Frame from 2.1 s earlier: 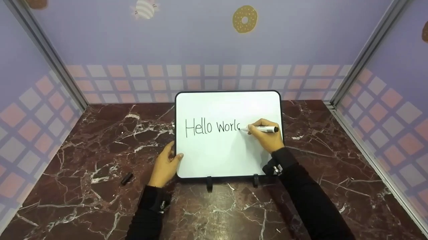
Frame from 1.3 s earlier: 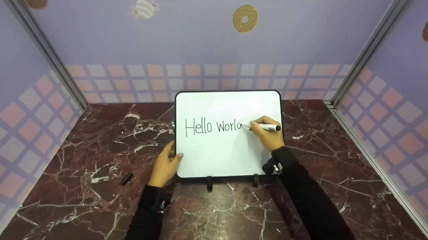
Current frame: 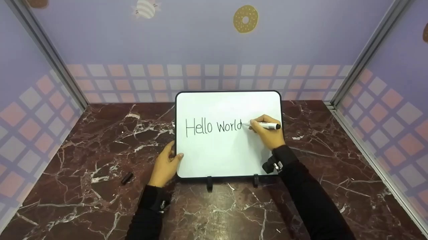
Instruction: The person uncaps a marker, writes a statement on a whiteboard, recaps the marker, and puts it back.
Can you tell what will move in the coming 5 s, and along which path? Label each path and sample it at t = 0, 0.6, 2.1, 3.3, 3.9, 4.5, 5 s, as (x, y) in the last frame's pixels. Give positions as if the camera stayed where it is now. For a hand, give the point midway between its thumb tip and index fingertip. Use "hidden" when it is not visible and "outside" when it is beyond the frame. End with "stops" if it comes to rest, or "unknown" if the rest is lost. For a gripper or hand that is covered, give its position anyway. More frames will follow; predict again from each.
white whiteboard marker: (263, 125) (264, 128) (271, 124) (269, 127) (270, 131) stops
right hand: (249, 120) (250, 124) (258, 118) (257, 123) (257, 126) stops

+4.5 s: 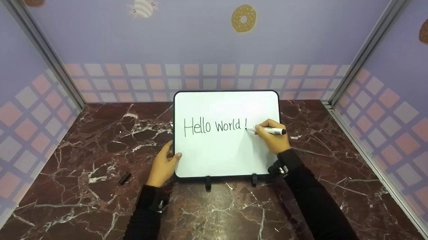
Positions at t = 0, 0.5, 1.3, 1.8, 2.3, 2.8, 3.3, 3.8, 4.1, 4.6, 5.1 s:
white whiteboard marker: (268, 130) (268, 131) (264, 141) (261, 151) (261, 151) (262, 152) (264, 152) (264, 151) (263, 152) (263, 157) (257, 161)
black marker cap: (124, 179) (124, 179) (124, 179) (124, 179) (124, 179) (126, 175) (127, 175) (135, 168) (158, 159) (205, 156) (221, 160)
left hand: (174, 144) (174, 144) (174, 144) (173, 144) (161, 149) (124, 165) (122, 171) (134, 165) (160, 157) (207, 155) (225, 158)
right hand: (255, 126) (255, 126) (252, 136) (248, 146) (250, 146) (251, 146) (252, 146) (251, 145) (251, 146) (250, 151) (244, 156)

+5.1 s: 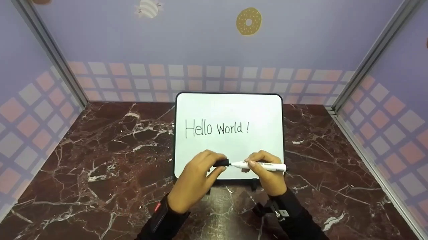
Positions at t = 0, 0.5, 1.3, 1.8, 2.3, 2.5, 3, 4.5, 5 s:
white whiteboard marker: (258, 166) (256, 169) (256, 169) (256, 168) (248, 164) (244, 166) (242, 179) (319, 154) hidden
black marker cap: (221, 163) (227, 167) (229, 168) (228, 167) (221, 164) (217, 165) (218, 171) (312, 139) hidden
left hand: (225, 162) (229, 166) (230, 166) (229, 166) (222, 163) (219, 164) (219, 170) (165, 162) unknown
right hand: (245, 160) (239, 163) (240, 164) (237, 163) (249, 158) (251, 162) (247, 181) (320, 159) unknown

